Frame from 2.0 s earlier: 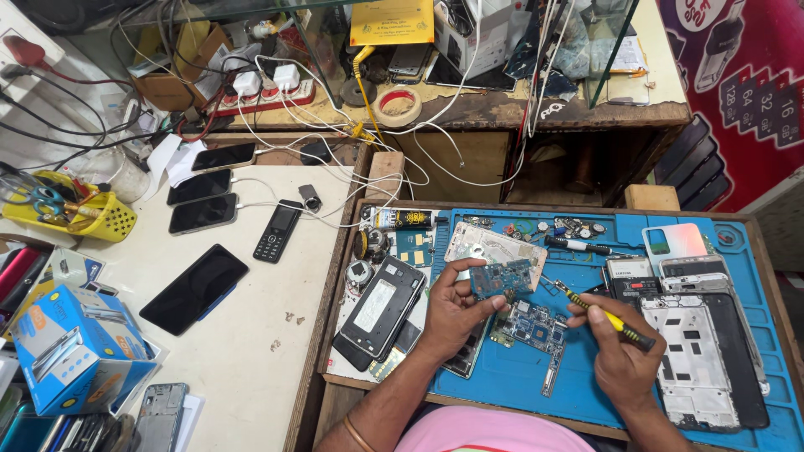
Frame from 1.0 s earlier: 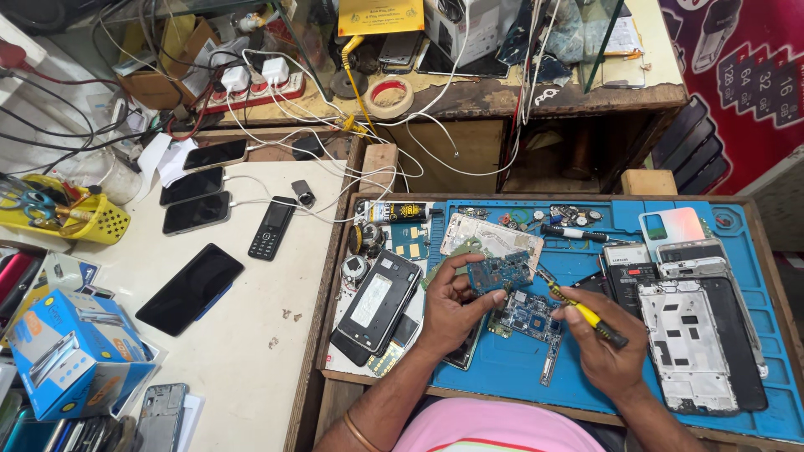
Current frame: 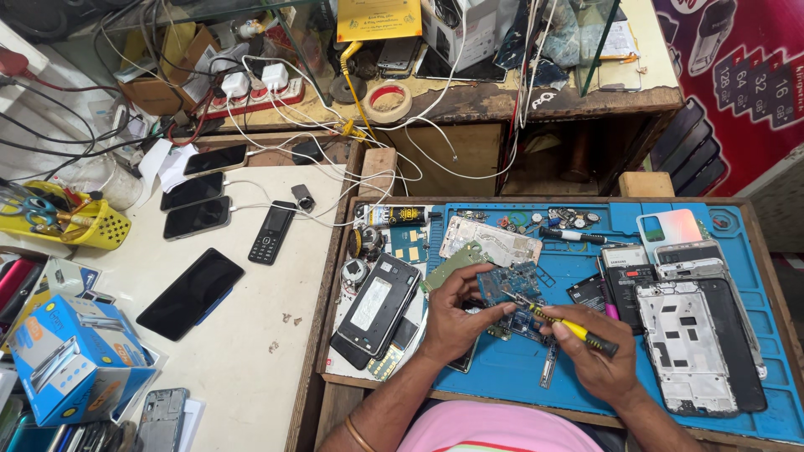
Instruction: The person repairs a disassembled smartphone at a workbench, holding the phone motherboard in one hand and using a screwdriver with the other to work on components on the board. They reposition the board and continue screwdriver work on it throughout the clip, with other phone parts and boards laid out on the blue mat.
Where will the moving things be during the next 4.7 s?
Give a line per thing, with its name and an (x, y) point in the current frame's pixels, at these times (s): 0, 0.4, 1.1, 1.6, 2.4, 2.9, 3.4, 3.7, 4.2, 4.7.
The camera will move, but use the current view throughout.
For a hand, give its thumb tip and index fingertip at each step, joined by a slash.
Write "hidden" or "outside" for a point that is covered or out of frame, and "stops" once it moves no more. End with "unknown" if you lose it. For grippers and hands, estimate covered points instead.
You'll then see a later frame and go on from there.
blue phone motherboard: (507, 286) (513, 288) (522, 297) (515, 289) (509, 288) (507, 288) (503, 283) (505, 287) (509, 289) (497, 277)
yellow and black screwdriver: (565, 324) (575, 319) (570, 318) (571, 319) (591, 304) (590, 300) (583, 310) (585, 302) (584, 311) (596, 299)
left hand: (510, 310)/(493, 267) (516, 312)/(496, 271) (524, 324)/(511, 279) (519, 315)/(500, 273) (515, 313)/(495, 275) (515, 313)/(493, 276) (511, 308)/(488, 271) (514, 313)/(493, 274) (519, 315)/(498, 276) (502, 298)/(478, 265)
right hand: (559, 328)/(549, 309) (568, 320)/(557, 303) (569, 322)/(555, 305) (569, 319)/(554, 307) (587, 303)/(574, 288) (583, 301)/(573, 282) (577, 307)/(563, 296) (579, 304)/(568, 288) (580, 308)/(566, 295) (591, 297)/(580, 282)

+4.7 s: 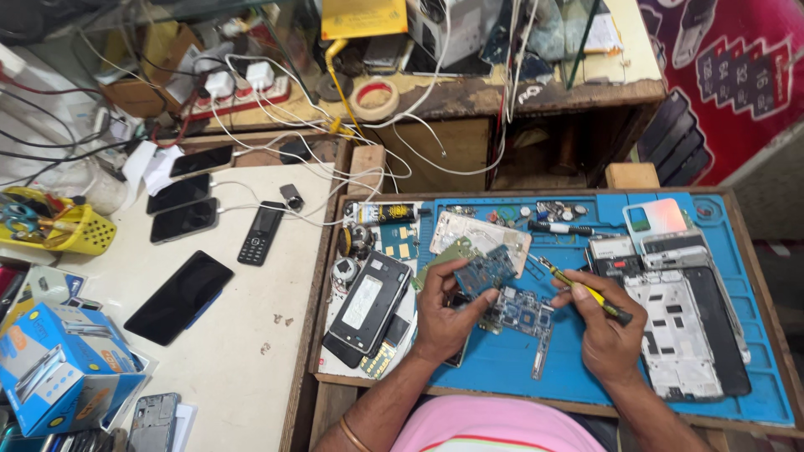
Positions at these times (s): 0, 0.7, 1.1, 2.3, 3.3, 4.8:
blue phone motherboard: (485, 272) (485, 273) (501, 294) (508, 304) (510, 310) (518, 308)
yellow and black screwdriver: (583, 291) (570, 300) (575, 289) (550, 300) (554, 305) (564, 301)
left hand: (490, 294)/(466, 261) (486, 295)/(468, 259) (499, 321)/(482, 278) (493, 320)/(487, 277) (495, 328)/(492, 285) (504, 336)/(501, 288)
right hand: (578, 290)/(567, 276) (562, 302)/(554, 283) (568, 297)/(559, 277) (526, 337)/(531, 290) (528, 345)/(535, 295) (538, 334)/(546, 290)

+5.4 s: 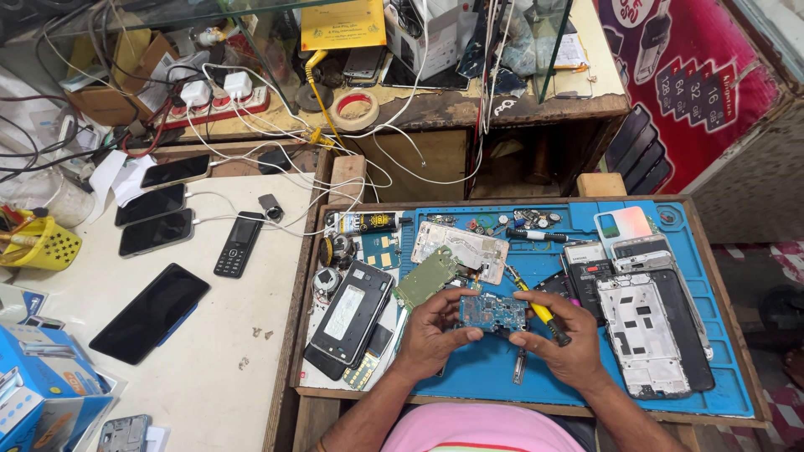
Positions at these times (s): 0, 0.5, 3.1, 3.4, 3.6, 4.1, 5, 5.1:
blue phone motherboard: (492, 313) (495, 313) (493, 308) (505, 288) (509, 288) (497, 300) stops
yellow and black screwdriver: (538, 306) (540, 304) (536, 302) (548, 289) (548, 291) (539, 298) stops
right hand: (511, 341)/(519, 299) (513, 338)/(522, 297) (510, 333)/(517, 294) (525, 311)/(529, 277) (526, 312)/(530, 279) (518, 321)/(518, 288) (525, 302)/(517, 296) (523, 302)/(514, 305)

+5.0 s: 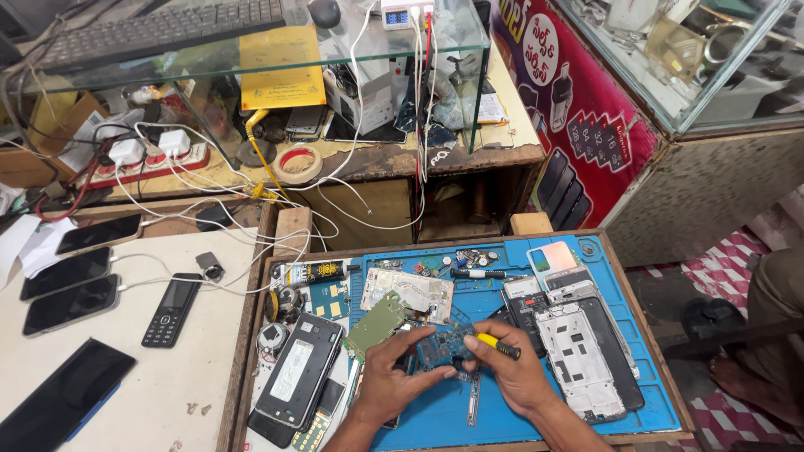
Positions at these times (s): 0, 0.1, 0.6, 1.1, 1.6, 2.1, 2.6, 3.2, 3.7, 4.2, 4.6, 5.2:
blue phone motherboard: (443, 347) (445, 347) (441, 343) (435, 339) (436, 338) (408, 314) (421, 317) (409, 313) (409, 309) (430, 320) (426, 333) (439, 352)
yellow and black screwdriver: (485, 339) (484, 341) (484, 349) (477, 345) (480, 345) (499, 337) (476, 360) (487, 355) (481, 356) (467, 365) (495, 332) (480, 338)
left hand: (449, 375)/(433, 328) (450, 375)/(434, 329) (448, 371)/(428, 328) (442, 363)/(421, 322) (443, 364)/(422, 320) (412, 335)/(394, 308) (426, 342)/(406, 305) (401, 326)/(394, 301) (407, 330)/(395, 298) (418, 341)/(411, 306) (410, 337)/(410, 312) (438, 379)/(432, 330)
right hand: (470, 342)/(462, 338) (468, 343)/(460, 346) (462, 347)/(467, 359) (464, 345)/(458, 354) (460, 343)/(459, 355) (487, 340)/(475, 329) (470, 365)/(462, 336) (477, 353)/(465, 332) (472, 356)/(467, 328) (462, 367)/(453, 341) (481, 340)/(474, 317) (462, 346)/(457, 331)

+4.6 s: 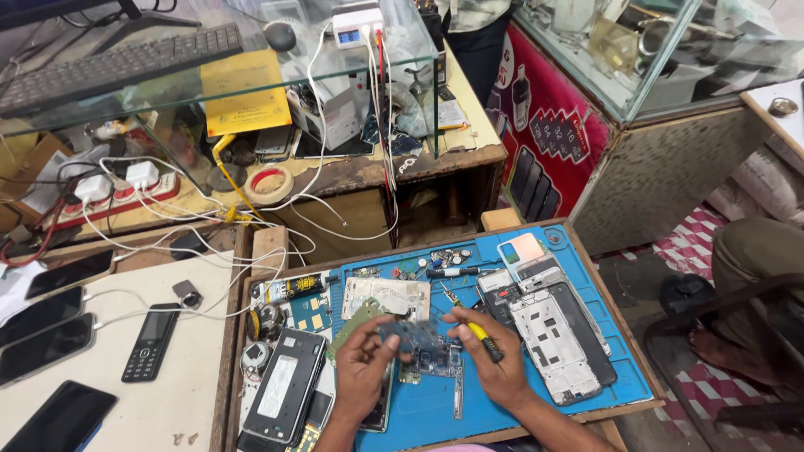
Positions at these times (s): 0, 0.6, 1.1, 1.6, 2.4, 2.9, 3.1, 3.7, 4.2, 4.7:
blue phone motherboard: (410, 335) (423, 352) (378, 341) (412, 347) (418, 341) (429, 334) (428, 330) stops
yellow and black screwdriver: (474, 326) (461, 334) (454, 344) (452, 348) (467, 338) (475, 327) (477, 324) (472, 328) (471, 335) (469, 337)
left hand: (394, 341)/(392, 317) (424, 379)/(415, 332) (366, 332)/(374, 301) (417, 363)/(404, 321) (403, 352)/(398, 321) (414, 352)/(405, 312) (424, 366)/(410, 313) (413, 352)/(401, 306) (399, 336)/(400, 311) (402, 336)/(406, 334)
right hand: (461, 335)/(453, 314) (445, 343)/(439, 330) (435, 357)/(433, 332) (429, 379)/(435, 331) (448, 339)/(445, 336) (456, 329)/(452, 323) (459, 325)/(455, 318) (457, 330)/(450, 323) (454, 338)/(450, 330) (451, 339)/(448, 334)

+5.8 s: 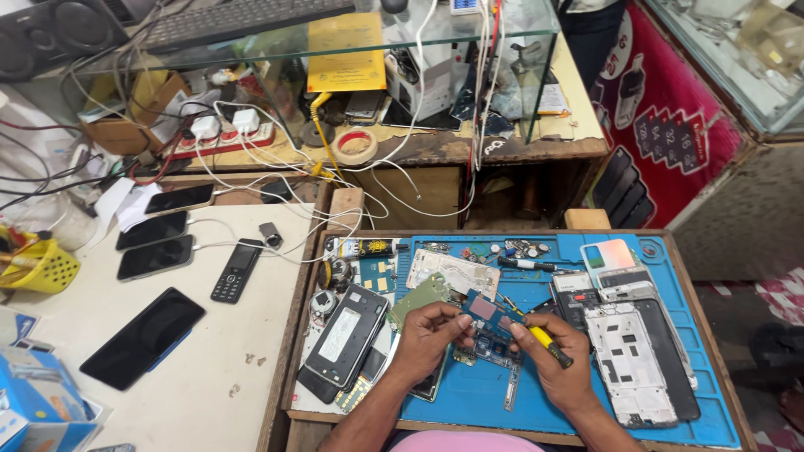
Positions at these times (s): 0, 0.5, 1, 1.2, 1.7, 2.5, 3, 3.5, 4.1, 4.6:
right hand: (518, 331)/(514, 326) (522, 329)/(518, 324) (524, 326)/(519, 324) (524, 327)/(520, 325) (524, 328)/(520, 324) (527, 326)/(520, 326) (524, 327)/(516, 335) (520, 330)/(512, 345) stops

